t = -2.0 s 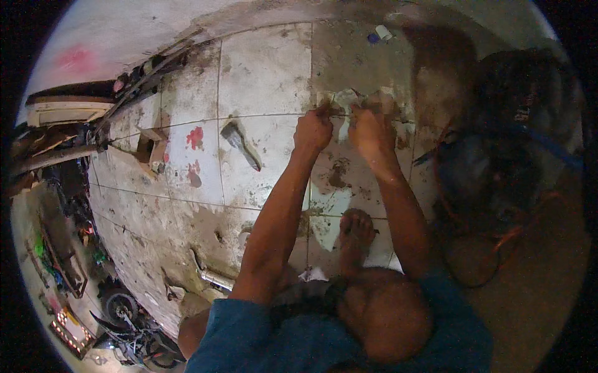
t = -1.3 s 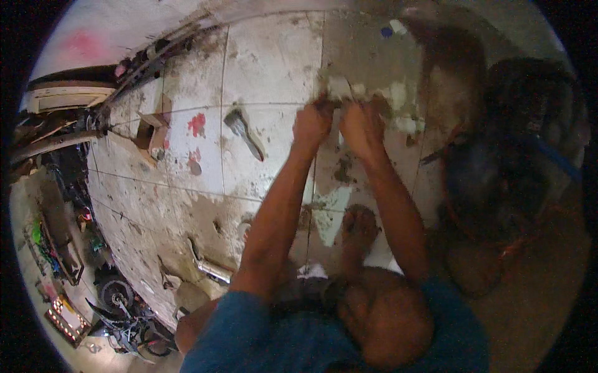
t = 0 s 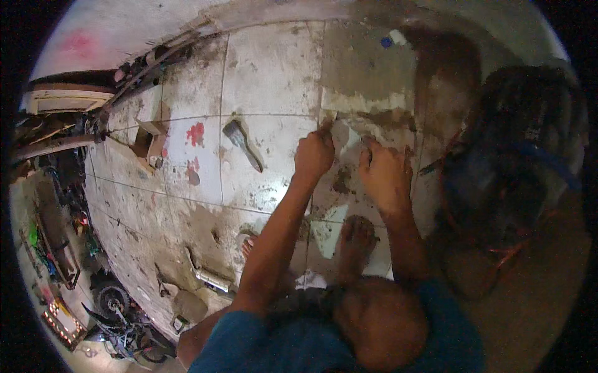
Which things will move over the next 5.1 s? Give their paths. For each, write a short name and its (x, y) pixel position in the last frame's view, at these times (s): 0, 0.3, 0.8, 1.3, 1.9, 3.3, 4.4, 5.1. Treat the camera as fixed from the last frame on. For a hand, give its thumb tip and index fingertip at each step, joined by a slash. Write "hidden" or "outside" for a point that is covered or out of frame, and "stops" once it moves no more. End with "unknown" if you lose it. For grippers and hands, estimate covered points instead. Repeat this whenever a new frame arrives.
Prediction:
dark-handled metal scraper: (361, 132) (368, 121) (379, 127) (367, 107) (366, 103) (375, 97) (390, 122) (397, 125)
left hand: (332, 135)/(334, 124) (332, 130)/(333, 118) (364, 138)/(369, 109) (364, 117)/(366, 96) (367, 110)/(369, 93) (371, 101)/(373, 88) (381, 130)/(383, 115) (392, 131)/(395, 120)
right hand: (363, 140)/(367, 132) (371, 132)/(377, 128) (377, 134)/(381, 127) (368, 116)/(369, 111) (368, 109)/(369, 109) (373, 108)/(377, 109) (389, 127)/(390, 127) (397, 127)/(397, 127)

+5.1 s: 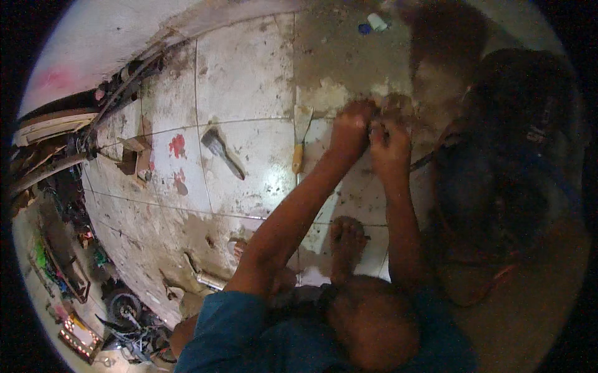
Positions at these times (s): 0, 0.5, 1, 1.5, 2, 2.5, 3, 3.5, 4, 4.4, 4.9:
dark-handled metal scraper: (377, 125) (371, 102) (377, 121) (380, 125) (376, 104) (380, 109) (375, 99) (373, 104) (368, 106) (370, 101) (389, 125)
left hand: (372, 130)/(375, 118) (369, 105)/(374, 91) (379, 120)/(382, 108) (381, 115)/(385, 102) (376, 107)/(381, 95) (379, 109)/(384, 96) (377, 99)/(378, 84) (372, 107)/(375, 94) (371, 107)/(376, 91) (369, 107)/(375, 87) (383, 126)/(387, 105)
right hand: (376, 128)/(377, 126) (370, 105)/(372, 103) (378, 123)/(382, 119) (378, 116)/(383, 112) (378, 105)/(380, 104) (380, 108)/(383, 110) (376, 98)/(380, 97) (371, 103)/(376, 102) (371, 103)/(375, 98) (365, 108)/(375, 103) (384, 122)/(395, 112)

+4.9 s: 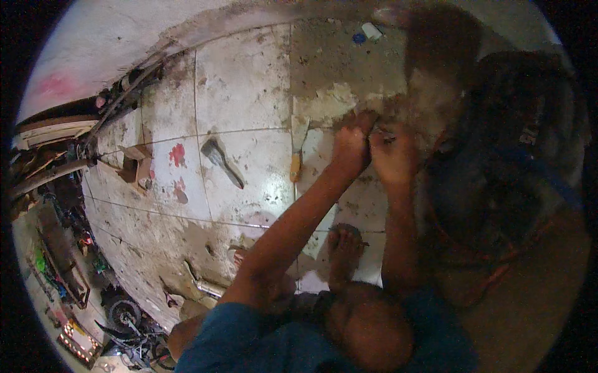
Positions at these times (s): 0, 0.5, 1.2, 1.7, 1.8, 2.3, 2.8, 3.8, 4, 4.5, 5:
dark-handled metal scraper: (379, 131) (384, 131) (383, 128) (375, 112) (382, 126) (384, 125) (381, 118) (382, 106) stops
left hand: (374, 132)/(377, 112) (375, 126)/(375, 108) (377, 127)/(375, 109) (370, 115)/(371, 92) (373, 123)/(376, 102) (380, 127)/(380, 109) (379, 124)/(382, 107) (375, 111)/(375, 93) (380, 113)/(380, 95) (381, 108)/(383, 89) (374, 115)/(377, 100)
right hand: (374, 129)/(385, 118) (373, 121)/(385, 114) (374, 124)/(387, 115) (369, 114)/(379, 109) (371, 117)/(380, 113) (373, 120)/(382, 116) (378, 119)/(385, 116) (377, 104)/(383, 99) (374, 111)/(381, 110) (375, 104)/(381, 97) (377, 106)/(385, 102)

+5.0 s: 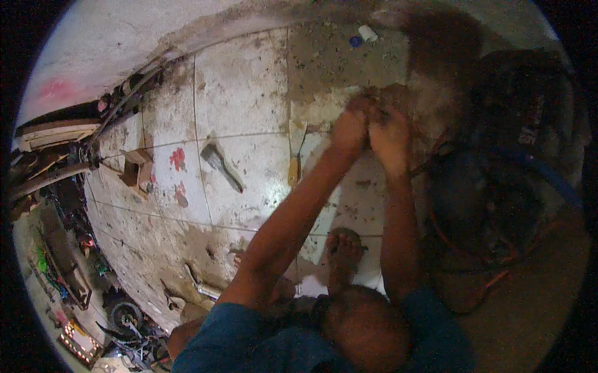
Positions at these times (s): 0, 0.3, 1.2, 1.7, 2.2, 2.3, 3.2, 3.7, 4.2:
dark-handled metal scraper: (377, 112) (382, 107) (384, 105) (383, 108) (378, 103) (379, 109) (369, 98) (361, 97) (356, 92)
left hand: (371, 120)/(374, 105) (375, 113)/(376, 99) (377, 112)/(379, 95) (375, 122)/(378, 101) (371, 110)/(374, 88) (370, 110)/(370, 89) (368, 108)/(366, 92) (361, 107)/(359, 91) (358, 110)/(358, 90)
right hand: (373, 111)/(381, 107) (375, 109)/(381, 111) (376, 102)/(384, 100) (374, 105)/(381, 103) (372, 102)/(379, 99) (373, 103)/(380, 99) (363, 98)/(371, 97) (358, 98)/(364, 93) (358, 98)/(364, 91)

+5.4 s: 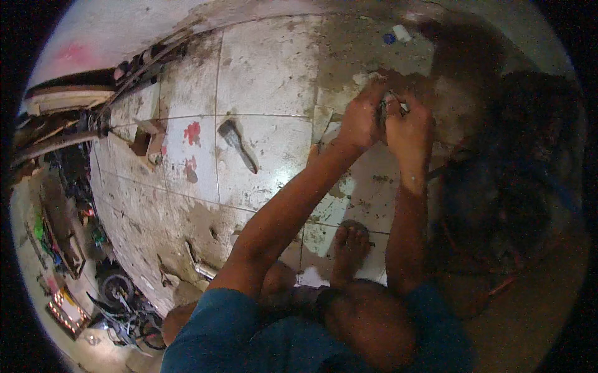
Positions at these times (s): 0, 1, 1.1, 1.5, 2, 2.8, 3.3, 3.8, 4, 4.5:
dark-handled metal scraper: (390, 99) (379, 96) (375, 90) (386, 95) (408, 130) (410, 137) stops
paintbrush: (236, 145) (236, 145) (236, 145) (236, 145) (236, 145) (240, 150) (244, 144) (379, 80) (397, 67) (424, 48)
left hand: (383, 105)/(383, 86) (375, 105)/(375, 86) (380, 100)/(379, 81) (382, 99)/(382, 78) (321, 177)/(311, 162) (259, 171)/(242, 162) (262, 151)/(251, 157) (304, 114)/(297, 108) (317, 133)/(299, 117) (316, 148)/(301, 123)
right hand: (382, 95)/(387, 94) (375, 96)/(380, 90) (376, 90)/(385, 86) (378, 92)/(386, 89) (400, 154)/(413, 138) (385, 133)/(386, 116) (334, 159)/(320, 140) (373, 84)/(380, 71) (462, 66)/(470, 66) (424, 52)/(431, 46)

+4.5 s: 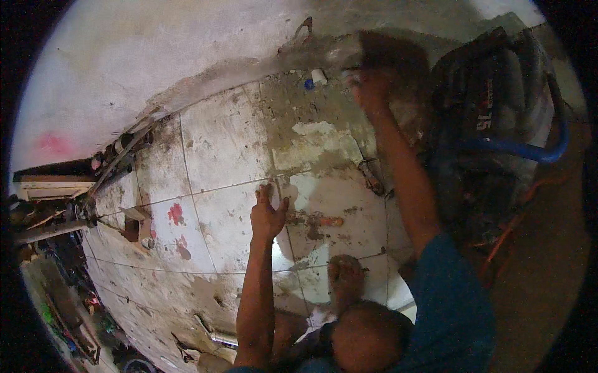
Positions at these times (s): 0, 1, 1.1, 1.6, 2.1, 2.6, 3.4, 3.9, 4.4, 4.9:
paintbrush: (354, 79) (356, 80) (358, 83) (374, 98) (353, 98) (327, 75) (301, 71) (273, 75) (255, 97) (278, 98)
left hand: (287, 201)/(269, 183) (296, 207)/(274, 183) (298, 207)/(277, 183) (298, 209)/(276, 180) (304, 209)/(281, 177) (305, 210)/(281, 180) (306, 208)/(285, 179) stops
right hand: (358, 80)/(363, 72) (350, 84)/(352, 77) (375, 87)/(378, 79) (363, 103)/(366, 95) (349, 102)/(349, 93) (331, 80)/(333, 77) (300, 74)/(302, 65) (282, 78)/(281, 69) (267, 92)/(264, 84) (293, 102)/(287, 92)

